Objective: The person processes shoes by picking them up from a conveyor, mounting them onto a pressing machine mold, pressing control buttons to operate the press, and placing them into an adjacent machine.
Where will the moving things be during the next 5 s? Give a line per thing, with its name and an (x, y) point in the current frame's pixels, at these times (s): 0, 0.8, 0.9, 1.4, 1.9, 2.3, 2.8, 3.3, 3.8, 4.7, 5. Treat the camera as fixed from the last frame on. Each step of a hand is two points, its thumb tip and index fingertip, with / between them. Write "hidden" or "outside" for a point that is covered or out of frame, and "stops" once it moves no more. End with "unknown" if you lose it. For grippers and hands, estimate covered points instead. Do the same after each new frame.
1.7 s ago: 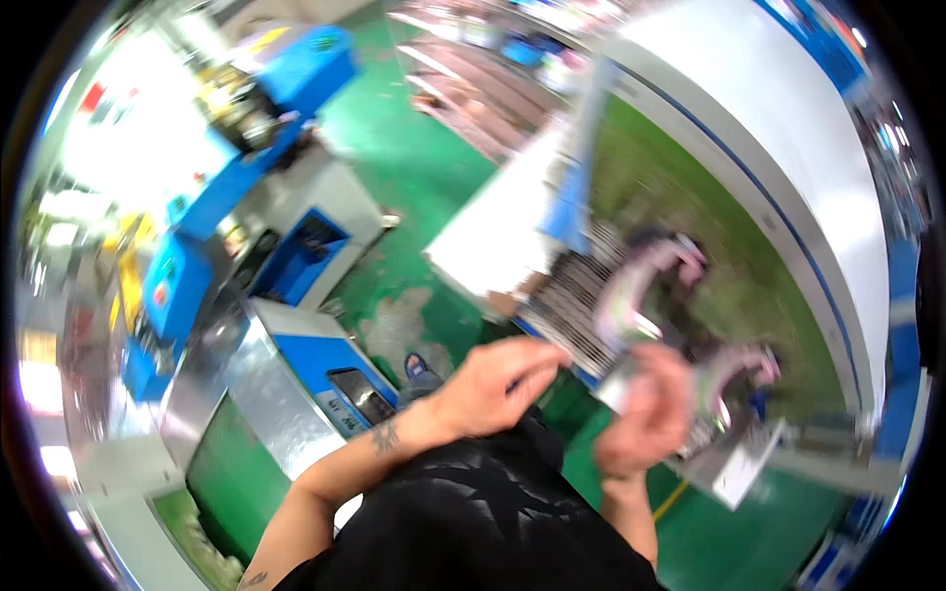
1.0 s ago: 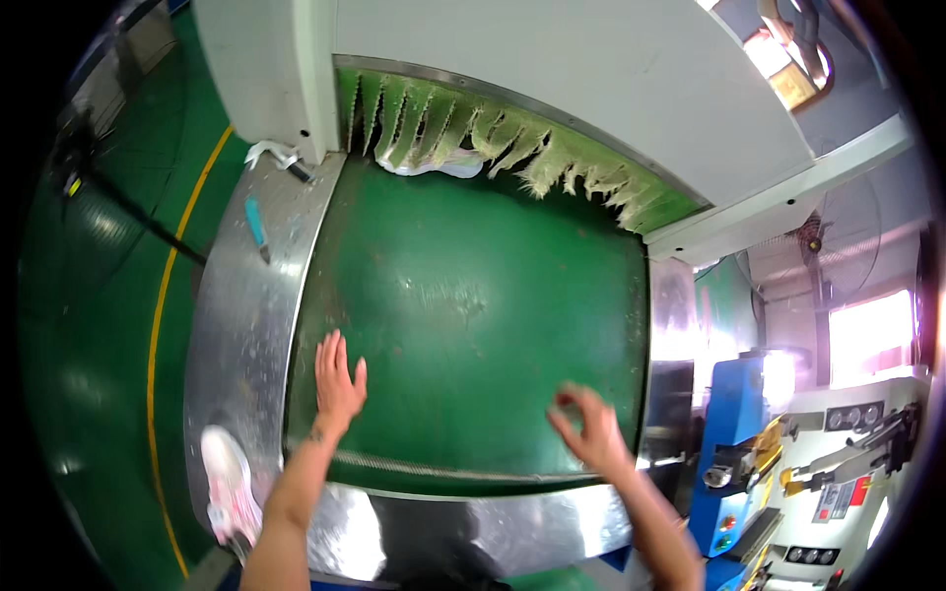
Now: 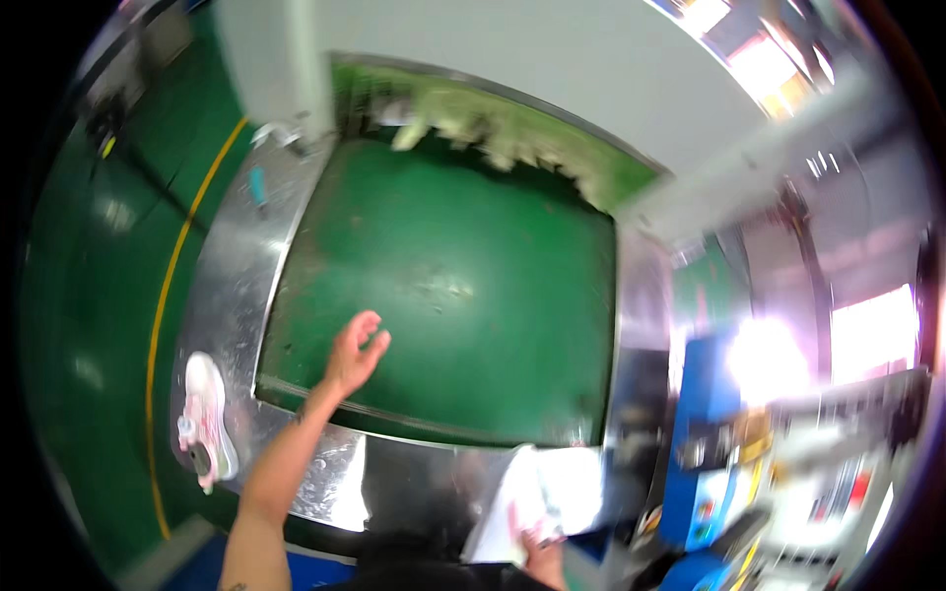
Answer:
white and pink sneaker: (514, 510) outside outside outside outside outside outside (704, 585) (704, 580) outside outside
white and pink sneaker: hidden outside outside outside outside outside outside outside (578, 536) (618, 529) (661, 560)
left hand: (388, 338)/(377, 320) (640, 578)/(639, 581) (656, 579)/outside (689, 573)/(688, 543) outside/(664, 577) outside/(705, 582) outside/(720, 583) outside/(592, 585) (535, 506)/(527, 483) (553, 509)/(542, 488) (591, 518)/(590, 498)
right hand: (521, 539)/(529, 530) outside outside outside outside outside outside (706, 579)/(703, 580) (702, 575)/(699, 584) outside outside

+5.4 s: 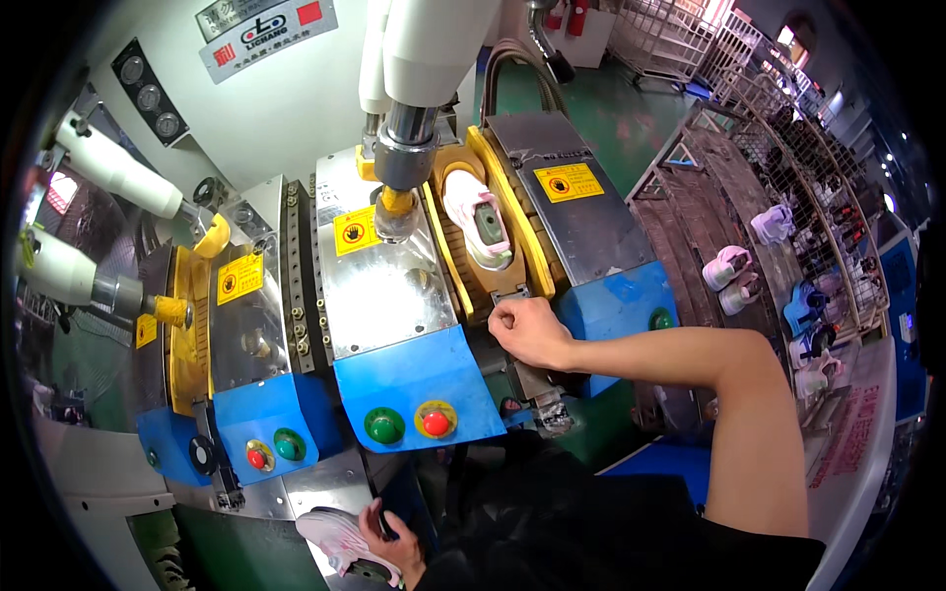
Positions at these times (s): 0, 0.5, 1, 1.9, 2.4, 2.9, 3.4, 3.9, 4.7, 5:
white and pink sneaker: (347, 544) (347, 544) (347, 544) (350, 546) (379, 545) outside outside hidden hidden hidden
left hand: (387, 517)/(365, 507) (301, 332)/(274, 294) (354, 13)/outside (359, 542)/(329, 555) (367, 556)/(363, 549) outside outside unknown
right hand: (495, 326)/(500, 327) (520, 84)/(527, 76) (522, 40)/(536, 71) (360, 539)/(348, 520) (389, 560)/(385, 520) (493, 587)/(458, 570) outside outside unknown

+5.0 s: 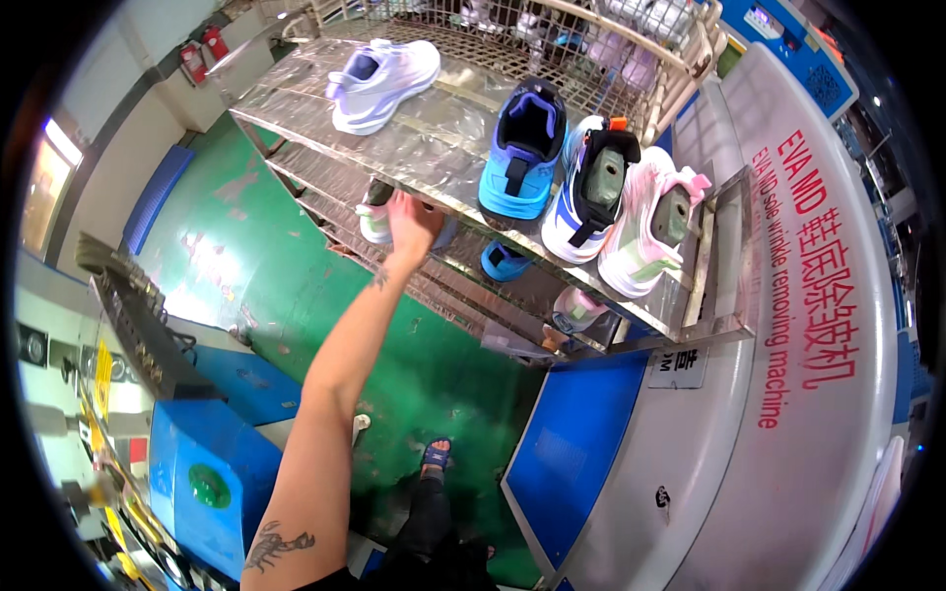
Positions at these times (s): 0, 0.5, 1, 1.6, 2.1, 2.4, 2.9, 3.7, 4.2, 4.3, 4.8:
white and pink sneaker: (438, 226) (435, 260) (441, 555) outside outside outside outside hidden hidden hidden hidden
left hand: (436, 206)/(419, 184) (431, 252)/(415, 238) (414, 561)/(383, 532) outside outside outside outside outside outside outside outside

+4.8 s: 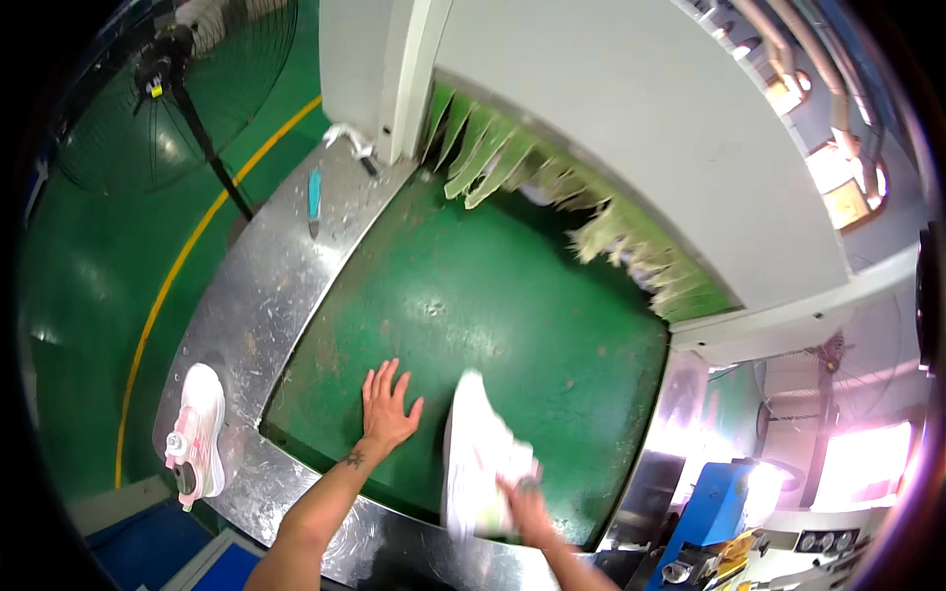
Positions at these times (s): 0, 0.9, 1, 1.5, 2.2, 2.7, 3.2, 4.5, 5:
white and pink sneaker: hidden outside outside outside outside (578, 579) (583, 583) outside outside
white and pink sneaker: (480, 458) outside outside hidden outside outside outside outside outside
left hand: (421, 399)/(412, 372) outside outside outside outside (555, 563)/(560, 537) (554, 566)/(554, 546) outside outside
right hand: (510, 490)/(500, 476) outside outside unknown

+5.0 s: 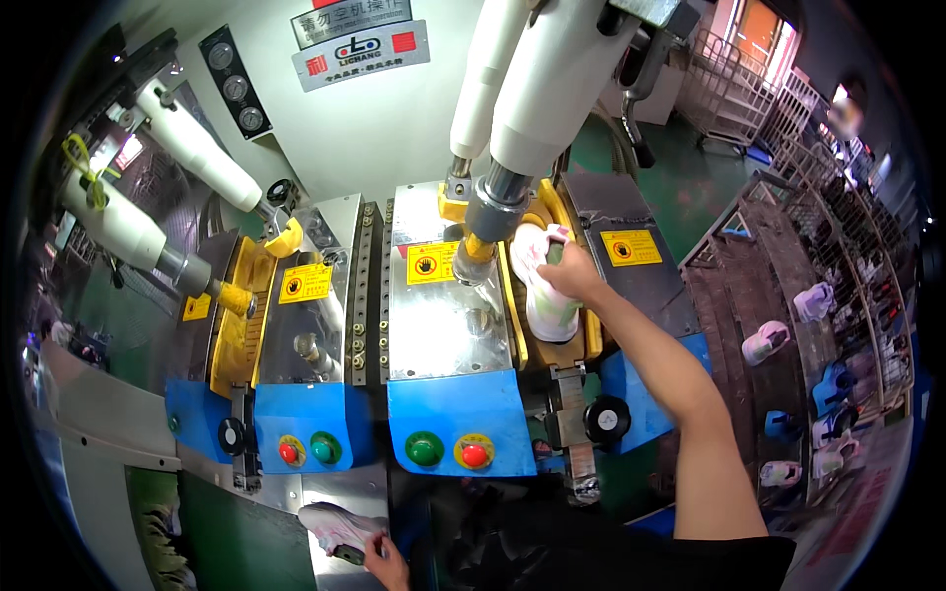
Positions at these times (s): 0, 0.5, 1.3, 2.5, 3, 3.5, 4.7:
white and pink sneaker: (343, 532) (343, 532) (343, 532) (343, 532) (343, 532) (343, 532) (333, 582)
left hand: (388, 541)/(382, 535) (400, 538)/(400, 533) (377, 511)/(379, 502) outside outside outside (380, 564)/(357, 579)
right hand: (547, 273)/(562, 259) (533, 290)/(558, 262) (562, 305)/(574, 279) (578, 140)/(587, 146) (588, 126)/(591, 143) (616, 133)/(621, 148) (411, 538)/(410, 528)

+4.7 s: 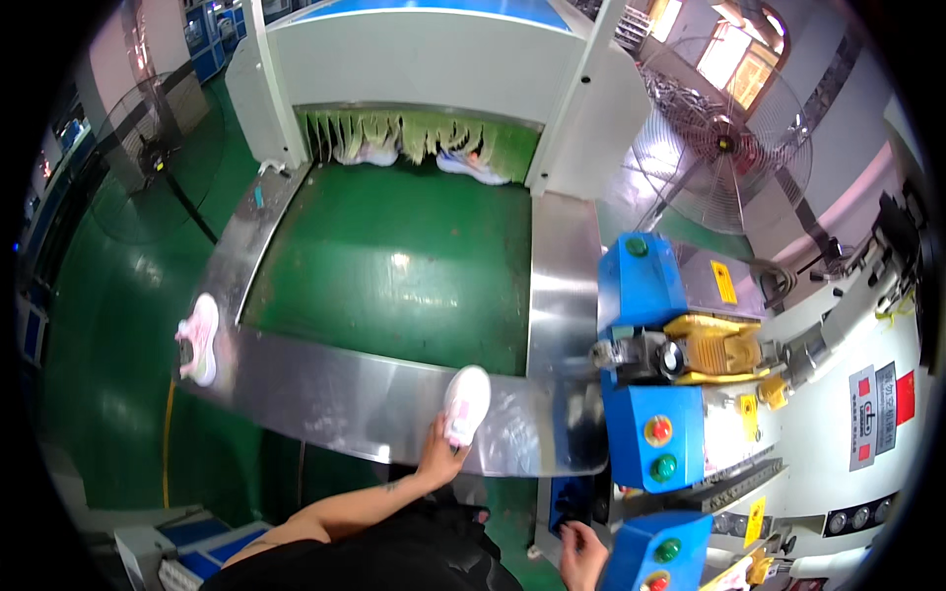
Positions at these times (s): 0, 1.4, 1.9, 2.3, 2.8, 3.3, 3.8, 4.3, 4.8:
white and pink sneaker: (466, 406) (392, 392) (392, 392) (392, 392) (392, 392) (392, 392) (392, 392) (392, 392) (450, 385)
white, orange and blue sneaker: (471, 167) (416, 292) (481, 371) (590, 468) (725, 356) (720, 366) (704, 347) (704, 347) hidden
left hand: (470, 449)/(444, 413) (379, 266)/(374, 267) (417, 378)/(465, 377) (544, 426)/(557, 436) (525, 429)/(538, 413) (519, 443)/(531, 435) (508, 419)/(525, 404) (528, 451)/(535, 438) (450, 423)/(425, 393)
right hand: (570, 532)/(573, 526) (423, 329)/(462, 313) (419, 452)/(488, 425) (588, 509)/(607, 494) (736, 373)/(726, 372) (721, 351)/(729, 367) (669, 373)/(707, 354) (570, 500)/(599, 485) (464, 490)/(469, 471)

